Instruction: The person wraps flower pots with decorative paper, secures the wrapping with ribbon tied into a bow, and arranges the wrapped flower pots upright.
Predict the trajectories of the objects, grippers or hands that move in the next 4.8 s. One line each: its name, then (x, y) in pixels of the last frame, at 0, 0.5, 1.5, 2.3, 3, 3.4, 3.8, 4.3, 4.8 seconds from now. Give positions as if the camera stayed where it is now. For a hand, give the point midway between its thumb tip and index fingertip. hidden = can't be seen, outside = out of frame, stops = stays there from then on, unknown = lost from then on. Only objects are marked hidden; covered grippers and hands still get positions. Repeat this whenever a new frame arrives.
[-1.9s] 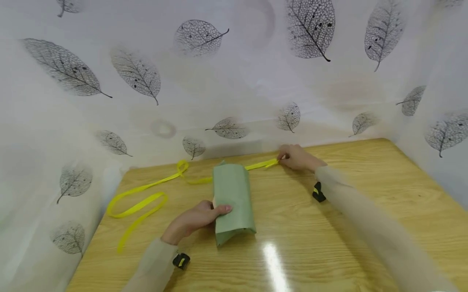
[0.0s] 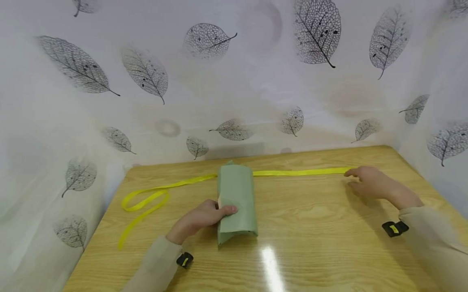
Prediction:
flower pot wrapped in green paper: (237, 202) (240, 202) (253, 208) (251, 180) (255, 201) (255, 189) (253, 181) stops
left hand: (233, 213) (238, 212) (246, 220) (243, 191) (247, 207) (247, 200) (244, 191) stops
right hand: (344, 182) (263, 207) (265, 216) (262, 190) (266, 208) (266, 199) (263, 193) (263, 193) (263, 182)

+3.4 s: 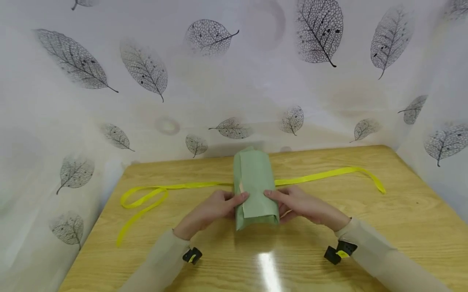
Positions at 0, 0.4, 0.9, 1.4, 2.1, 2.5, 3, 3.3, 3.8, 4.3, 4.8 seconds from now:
yellow ribbon: (228, 183) (228, 183) (228, 183) (228, 183) (229, 181) (202, 188) (231, 195) (228, 193) stops
left hand: (247, 198) (244, 190) (246, 192) (244, 193) (232, 182) (233, 194) (230, 197) (229, 180) (198, 185) (134, 222) (146, 208)
right hand: (266, 198) (263, 192) (263, 192) (263, 181) (257, 184) stops

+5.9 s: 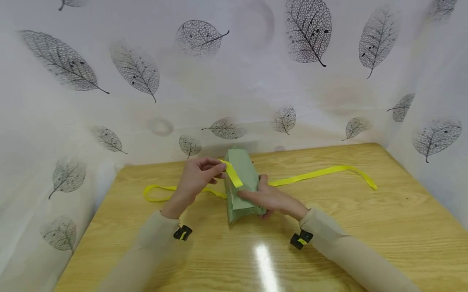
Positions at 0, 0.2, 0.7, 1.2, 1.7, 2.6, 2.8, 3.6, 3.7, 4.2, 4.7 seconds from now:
yellow ribbon: (221, 195) (219, 195) (215, 176) (215, 176) (215, 176) (215, 177) (214, 177) (215, 177) (215, 176) (228, 167) (236, 164)
left hand: (223, 164) (236, 161) (227, 194) (239, 200) stops
right hand: (248, 186) (247, 186) (242, 193) (244, 191) (256, 175) (264, 171) (260, 176) (261, 178) (263, 178) (284, 170) (298, 162)

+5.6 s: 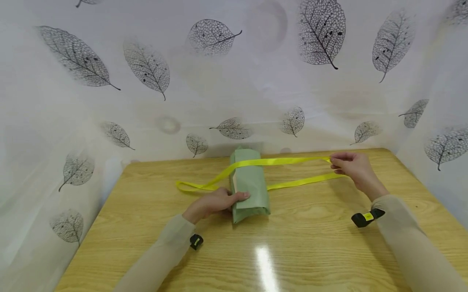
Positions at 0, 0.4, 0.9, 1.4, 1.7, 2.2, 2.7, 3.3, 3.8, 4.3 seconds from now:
right hand: (330, 158) (343, 155) (359, 156) (373, 160) (376, 163) unknown

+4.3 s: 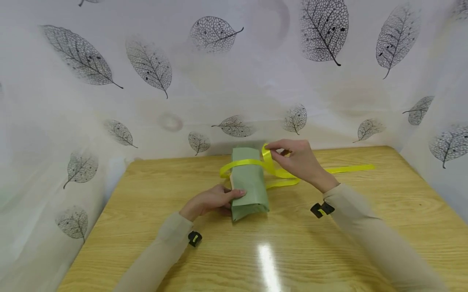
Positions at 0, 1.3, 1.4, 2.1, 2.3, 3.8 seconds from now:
left hand: (242, 198) (242, 199) (242, 198) (240, 197) (228, 190) (227, 171)
right hand: (268, 151) (260, 190) (259, 191) stops

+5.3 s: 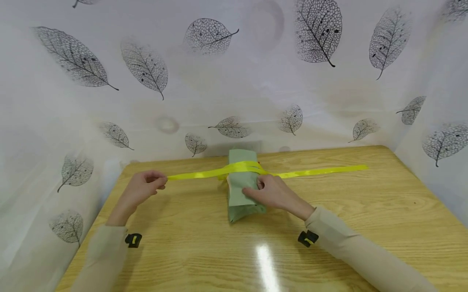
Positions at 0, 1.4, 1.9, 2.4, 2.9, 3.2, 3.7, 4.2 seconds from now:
left hand: (166, 179) (218, 181) (238, 179) (237, 181) (231, 183) (223, 184) (224, 187) (226, 187)
right hand: (253, 192) (254, 193) (254, 192) (261, 167) (266, 178) (279, 195) (298, 189) (320, 186)

